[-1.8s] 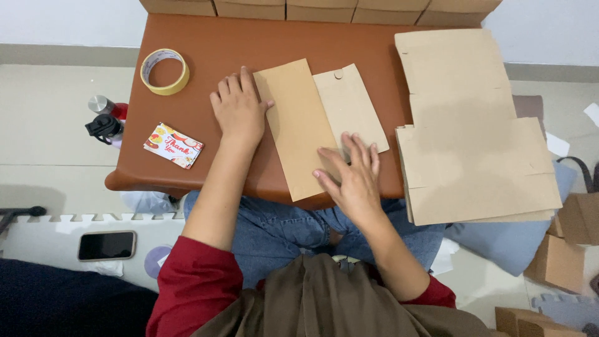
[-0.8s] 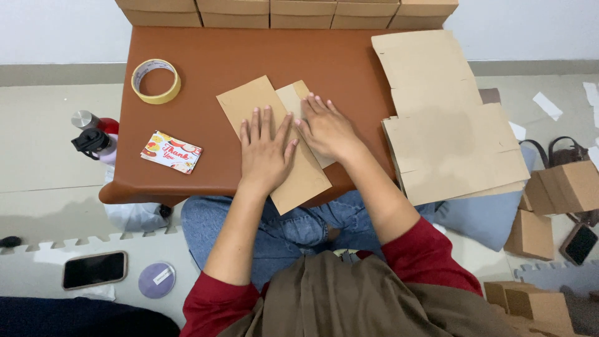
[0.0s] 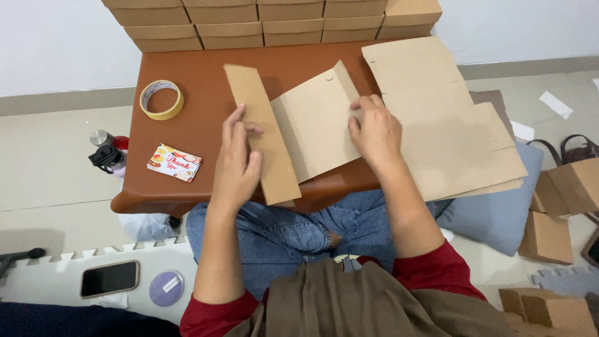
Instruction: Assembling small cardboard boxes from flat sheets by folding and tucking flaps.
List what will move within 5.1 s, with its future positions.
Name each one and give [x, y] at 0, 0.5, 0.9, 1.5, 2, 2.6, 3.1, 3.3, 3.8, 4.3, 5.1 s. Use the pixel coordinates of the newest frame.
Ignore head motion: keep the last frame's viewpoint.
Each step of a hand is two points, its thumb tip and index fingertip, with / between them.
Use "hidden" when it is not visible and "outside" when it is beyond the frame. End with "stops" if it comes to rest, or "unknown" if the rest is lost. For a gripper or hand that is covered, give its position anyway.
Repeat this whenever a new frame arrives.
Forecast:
brown cardboard box blank: [290, 133] [273, 137] [272, 146] [273, 147] [284, 92] [293, 92] [293, 110] [295, 110] [289, 109] stops
left hand: [257, 155]/[260, 138] [250, 164]/[235, 131] [248, 168]/[247, 136] [246, 172]/[244, 142] [287, 152]/[280, 128] [285, 147]/[285, 143] [306, 184]/[300, 171] [292, 182]/[292, 167] [269, 183]/[225, 167] [273, 182]/[250, 165] [281, 160]/[250, 138]
right hand: [354, 121]/[355, 111] [259, 168]/[266, 130] [308, 178]/[315, 149] [302, 185]/[286, 132] [324, 60]/[327, 61] [356, 142]/[350, 133] [339, 186]/[343, 161] [316, 201]/[321, 170] [319, 174]/[318, 153] [318, 175]/[319, 154] [328, 176]/[324, 167]

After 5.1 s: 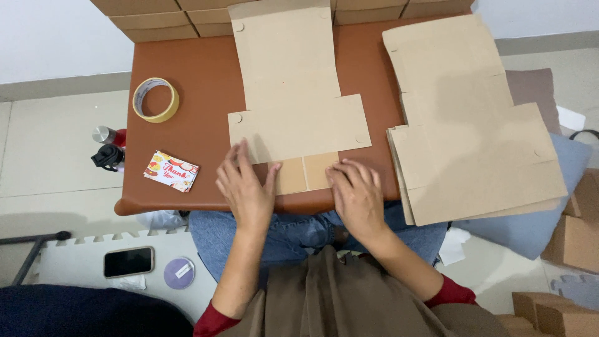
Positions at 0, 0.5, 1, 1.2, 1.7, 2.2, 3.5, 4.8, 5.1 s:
brown cardboard box blank: [293, 101] [296, 96] [293, 94] [293, 93] [300, 143] [300, 148] [302, 141] [293, 120] [227, 101]
left hand: [280, 163]/[245, 141] [279, 164]/[275, 129] [290, 145]/[279, 119] [292, 118]/[282, 92] [290, 152]/[270, 134] [291, 157]/[276, 135] [285, 95]/[266, 77] [210, 61]/[198, 45] [131, 92]/[128, 95]
right hand: [331, 180]/[328, 170] [329, 167]/[350, 125] [327, 154]/[320, 125] [322, 129]/[314, 100] [316, 156]/[321, 136] [319, 160]/[322, 135] [298, 88]/[313, 68] [294, 43]/[267, 10] [205, 30]/outside

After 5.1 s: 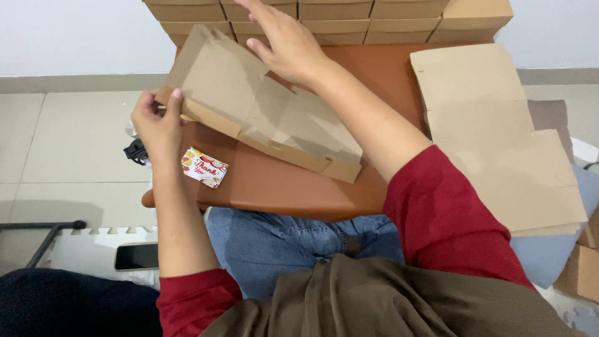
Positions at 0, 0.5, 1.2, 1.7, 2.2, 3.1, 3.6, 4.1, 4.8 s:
brown cardboard box blank: [262, 110] [275, 133] [273, 137] [270, 139] [270, 140] [278, 145] [324, 134] [317, 124] [319, 126]
left hand: [176, 93]/[172, 95] [268, 163]/[254, 138] [336, 179]/[337, 181] [337, 182]/[336, 189] [339, 181]/[336, 185] [337, 184]/[348, 185] [290, 193]/[301, 190] [309, 194]/[309, 191] [312, 187]/[312, 185]
right hand: [256, 43]/outside [388, 170]/[388, 144] [349, 165]/[353, 163] [349, 174]/[355, 172] [350, 178]/[354, 176] [356, 128]/[346, 126] [384, 159]/[376, 161] [345, 170]/[344, 167] [330, 189]/[337, 192]

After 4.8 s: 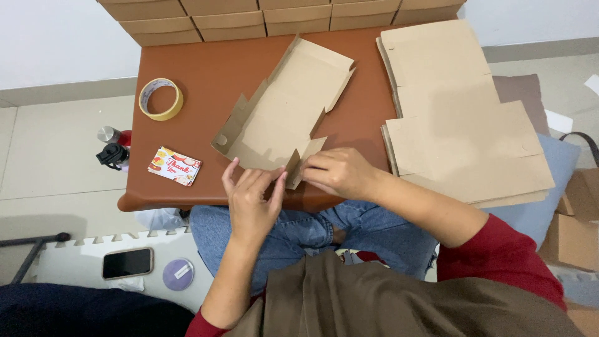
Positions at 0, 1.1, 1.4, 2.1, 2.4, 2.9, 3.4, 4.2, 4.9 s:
brown cardboard box blank: [283, 110] [282, 111] [282, 110] [284, 115] [290, 118] [286, 116] [288, 111] [290, 115] [296, 117]
left hand: [282, 174]/[282, 172] [281, 171]/[281, 174] [283, 173]/[285, 173] [279, 190]/[280, 187] [260, 188]/[260, 183] [285, 162]/[288, 161] [292, 161]/[291, 166] [291, 165]/[292, 175] [296, 166]/[288, 154]
right hand: [301, 173]/[309, 175] [292, 184]/[306, 188] [288, 183]/[300, 186] [278, 181]/[290, 178] [302, 182]/[290, 156] [322, 143]/[325, 138] [293, 152]/[299, 152] [297, 157]/[296, 157] [302, 153]/[297, 155]

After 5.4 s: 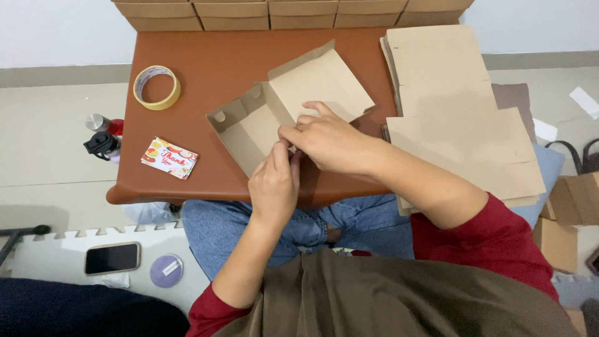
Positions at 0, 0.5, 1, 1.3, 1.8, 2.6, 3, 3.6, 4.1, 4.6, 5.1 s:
brown cardboard box blank: [288, 110] [285, 99] [290, 117] [287, 129] [286, 127] [299, 130] [298, 131] [297, 131] [295, 129] [301, 135] [310, 130]
left hand: [295, 152]/[286, 144] [275, 178]/[278, 149] [282, 159]/[284, 156] [297, 167]/[295, 171] [274, 164]/[270, 169] [305, 164]/[301, 166] [303, 165]/[302, 164] [308, 174]/[299, 169] [289, 188]/[288, 154] [251, 199]/[255, 196] [275, 196]/[270, 199]
right hand: [305, 145]/[294, 140] [323, 130]/[314, 125] [326, 166]/[321, 162] [317, 167]/[313, 166] [335, 154]/[327, 157] [316, 176]/[317, 183] [316, 173]/[319, 182] [316, 167]/[320, 173] [320, 167]/[314, 158] [331, 165]/[321, 146] [305, 184]/[305, 184]

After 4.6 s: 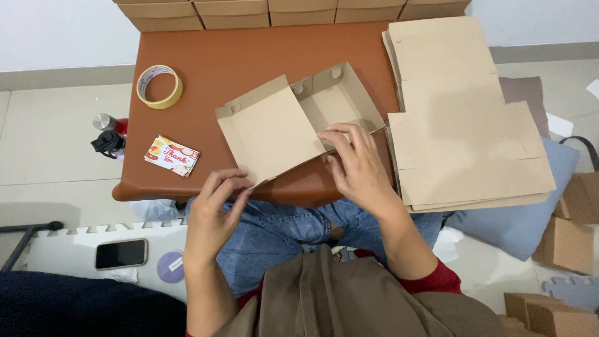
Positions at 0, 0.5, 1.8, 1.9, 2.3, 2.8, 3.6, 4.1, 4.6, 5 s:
brown cardboard box blank: [299, 126] [308, 120] [318, 118] [318, 119] [321, 119] [316, 117] [337, 135] [356, 134] [352, 131] [349, 129]
left hand: [250, 189]/[254, 186] [273, 186]/[267, 189] [296, 183]/[292, 183] [296, 183]/[295, 183] [299, 183]/[300, 180] [299, 193]/[299, 185] [300, 185]/[308, 182] [358, 199]/[356, 193] [364, 196]/[366, 203] [364, 196]/[363, 205]
right hand: [329, 157]/[319, 137] [302, 174]/[302, 174] [299, 185]/[303, 196] [299, 188]/[305, 197] [304, 190]/[306, 196] [309, 187]/[305, 190] [411, 163]/[395, 168] [374, 201]/[374, 198] [379, 188]/[370, 187] [373, 192]/[367, 191]

